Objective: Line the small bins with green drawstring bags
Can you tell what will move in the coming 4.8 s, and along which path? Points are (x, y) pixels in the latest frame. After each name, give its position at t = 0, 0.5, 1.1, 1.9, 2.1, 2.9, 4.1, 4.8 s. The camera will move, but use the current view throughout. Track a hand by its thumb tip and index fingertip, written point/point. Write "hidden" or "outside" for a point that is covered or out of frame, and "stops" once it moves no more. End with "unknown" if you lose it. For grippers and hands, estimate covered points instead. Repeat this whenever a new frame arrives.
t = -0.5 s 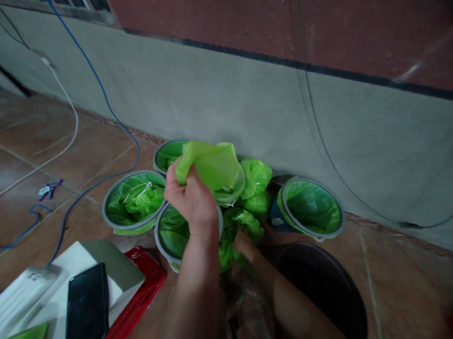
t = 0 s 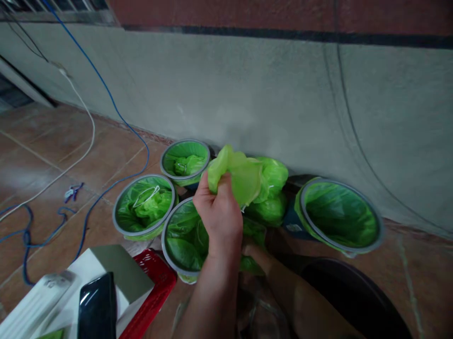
green drawstring bag: (237, 176) (296, 208) (444, 320) outside outside outside outside outside
left hand: (229, 171)/(229, 166) (283, 199)/(285, 190) (287, 223)/(270, 215) outside outside/(433, 316) outside (386, 272)/(387, 267) outside

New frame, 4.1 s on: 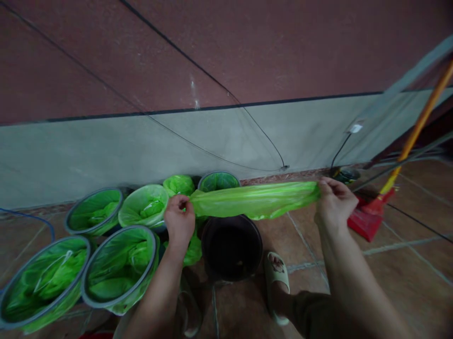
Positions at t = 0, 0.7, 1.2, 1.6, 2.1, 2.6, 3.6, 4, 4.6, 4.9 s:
green drawstring bag: (255, 201) (236, 200) (227, 202) (228, 203) (226, 206) (230, 203) (225, 206) (240, 212) (253, 200) (248, 201)
left hand: (188, 204)/(188, 201) (222, 210)/(216, 196) (212, 216)/(215, 200) (210, 219)/(219, 200) (201, 211)/(207, 208) (212, 216)/(218, 212) (205, 216)/(210, 211) (195, 213)/(200, 200) (198, 208)/(198, 201) (201, 210)/(198, 202)
right hand: (320, 182)/(321, 180) (258, 197)/(259, 190) (238, 212)/(234, 196) (240, 211)/(234, 209) (251, 205)/(247, 202) (235, 210)/(228, 210) (250, 203)/(235, 203) (293, 186)/(281, 182) (331, 188)/(327, 179) (320, 189)/(316, 182)

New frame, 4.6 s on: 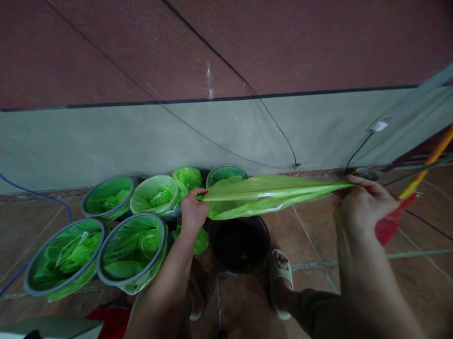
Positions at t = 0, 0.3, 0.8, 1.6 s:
green drawstring bag: (265, 195) (260, 196) (261, 196) (270, 220)
left hand: (209, 200)/(209, 193) (212, 201)/(209, 194) (214, 205)/(217, 196) (235, 208)/(235, 202)
right hand: (350, 187)/(348, 178) (338, 188)/(334, 180) (252, 207)/(248, 197) (289, 192)/(284, 190)

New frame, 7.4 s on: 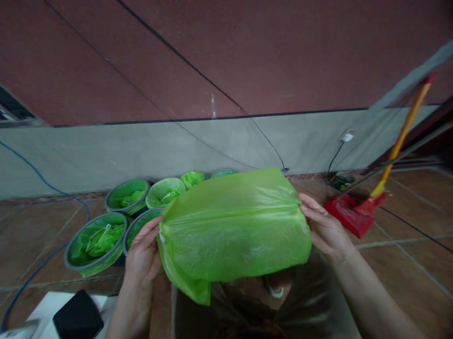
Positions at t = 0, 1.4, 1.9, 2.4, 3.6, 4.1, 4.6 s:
green drawstring bag: (234, 229) (233, 226) (217, 216) (228, 230) (240, 225) (240, 222) (243, 226)
left hand: (164, 226)/(161, 217) (173, 213)/(174, 213) (187, 192)/(186, 192) (232, 217)/(231, 215) (220, 226)/(222, 221) (221, 230)/(221, 232) (221, 219)/(218, 220)
right hand: (297, 207)/(290, 196) (278, 210)/(276, 209) unknown

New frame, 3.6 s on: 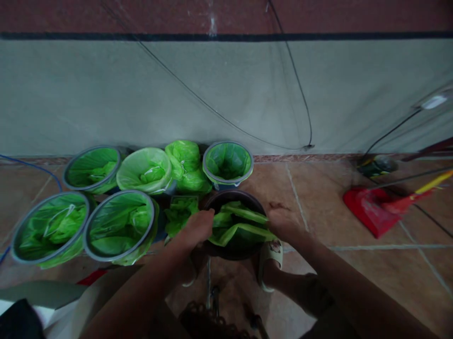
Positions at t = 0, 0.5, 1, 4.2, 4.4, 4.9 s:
green drawstring bag: (237, 226) (237, 223) (241, 229) (248, 230) stops
left hand: (209, 227)/(213, 218) (210, 235)/(210, 235) (212, 218)/(207, 217) (221, 198)/(223, 197) (222, 198)/(223, 198) (211, 197)/(216, 195)
right hand: (264, 222)/(259, 212) (256, 211)/(252, 208) (263, 215)/(263, 215) (259, 200)/(256, 193) (256, 198)/(251, 194) (263, 192)/(257, 196)

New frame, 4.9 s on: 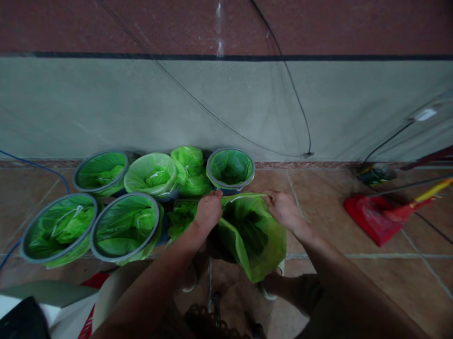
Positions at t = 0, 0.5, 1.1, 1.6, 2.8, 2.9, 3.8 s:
green drawstring bag: (251, 233) (251, 232) (248, 226) (240, 217) (237, 217) stops
left hand: (216, 200)/(220, 199) (209, 196)/(215, 191) (198, 202)/(200, 199) (184, 201)/(187, 200) (181, 204)/(184, 200) (182, 204)/(185, 200) (208, 211)/(218, 201)
right hand: (265, 196)/(259, 201) (274, 198)/(267, 201) (288, 196)/(284, 197) (291, 204)/(284, 203) (289, 213)/(290, 205) (285, 213)/(286, 205) (262, 209)/(259, 212)

